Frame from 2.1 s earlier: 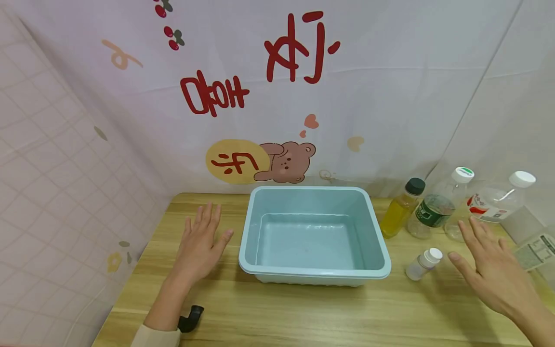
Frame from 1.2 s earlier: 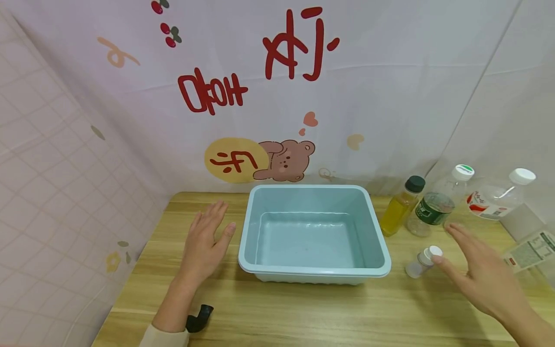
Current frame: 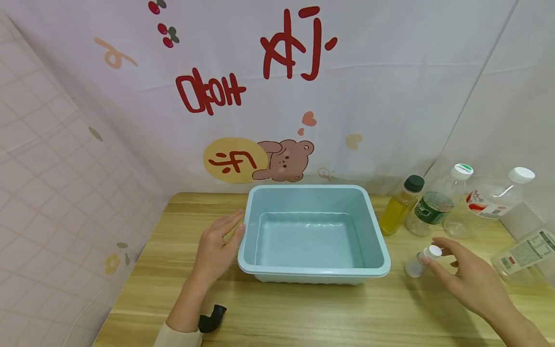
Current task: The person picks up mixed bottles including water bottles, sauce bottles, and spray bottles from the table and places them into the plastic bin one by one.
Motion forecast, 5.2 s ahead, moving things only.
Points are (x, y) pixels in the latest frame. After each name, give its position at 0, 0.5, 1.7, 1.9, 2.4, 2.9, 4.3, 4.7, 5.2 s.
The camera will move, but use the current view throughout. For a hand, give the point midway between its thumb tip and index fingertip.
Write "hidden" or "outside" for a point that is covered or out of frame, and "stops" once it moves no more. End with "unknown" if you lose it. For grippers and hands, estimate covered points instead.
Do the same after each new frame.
small clear bottle with white cap: (421, 262) (419, 262) (421, 260) (423, 258) (429, 244) (430, 228) (391, 205) (376, 196) (355, 185)
right hand: (430, 253) (429, 255) (430, 254) (432, 252) (440, 241) (444, 224) (404, 200) (383, 189) (361, 178)

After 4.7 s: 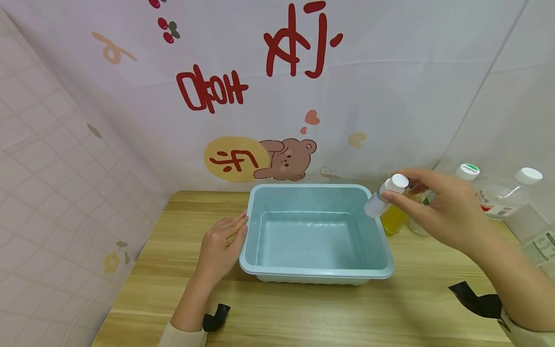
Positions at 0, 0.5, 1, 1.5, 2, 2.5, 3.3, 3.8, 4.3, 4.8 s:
small clear bottle with white cap: (382, 198) (361, 186) (332, 178) (316, 177) (298, 178) (284, 184) (277, 195) (275, 204) (275, 209) (278, 219)
right hand: (389, 190) (367, 179) (335, 174) (316, 169) (295, 172) (281, 177) (272, 191) (272, 200) (271, 206) (276, 215)

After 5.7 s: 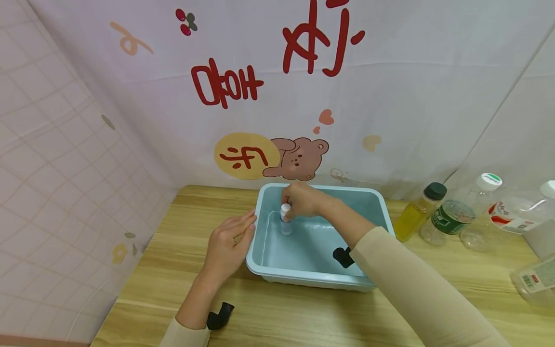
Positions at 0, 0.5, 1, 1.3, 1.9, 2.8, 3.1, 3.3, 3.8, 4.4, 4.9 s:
right hand: (285, 216) (282, 214) (282, 193) (289, 181) (319, 173) (378, 188) (394, 194) (404, 193) (428, 186) (431, 187) (431, 191)

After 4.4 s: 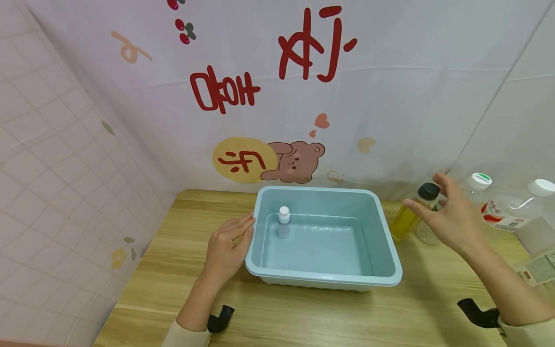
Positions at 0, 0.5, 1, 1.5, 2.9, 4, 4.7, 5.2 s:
yellow liquid bottle with dark cap: (409, 215) (410, 216) (407, 218) (403, 217) (424, 199) (416, 182) (389, 169) (360, 175)
right hand: (424, 187) (424, 191) (413, 199) (408, 200) (443, 175) (435, 148) (401, 137) (370, 143)

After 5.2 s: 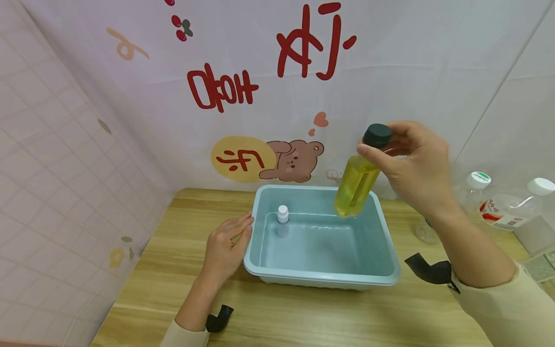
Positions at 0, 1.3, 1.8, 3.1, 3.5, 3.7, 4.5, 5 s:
yellow liquid bottle with dark cap: (361, 176) (320, 190) (315, 195) (309, 212) stops
right hand: (369, 142) (318, 164) (313, 175) (307, 196) (309, 200) (310, 200) (328, 173) (356, 166)

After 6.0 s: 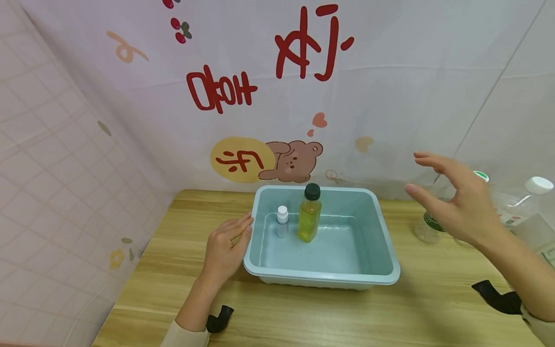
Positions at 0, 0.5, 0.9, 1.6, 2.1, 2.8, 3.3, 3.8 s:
clear water bottle with green label: (434, 222) (434, 222) (434, 222) (434, 222) (449, 210) (447, 211) (451, 206) (451, 201)
right hand: (415, 174) (443, 174) (460, 169) (472, 172) (471, 184) (469, 189) (475, 183) (477, 179)

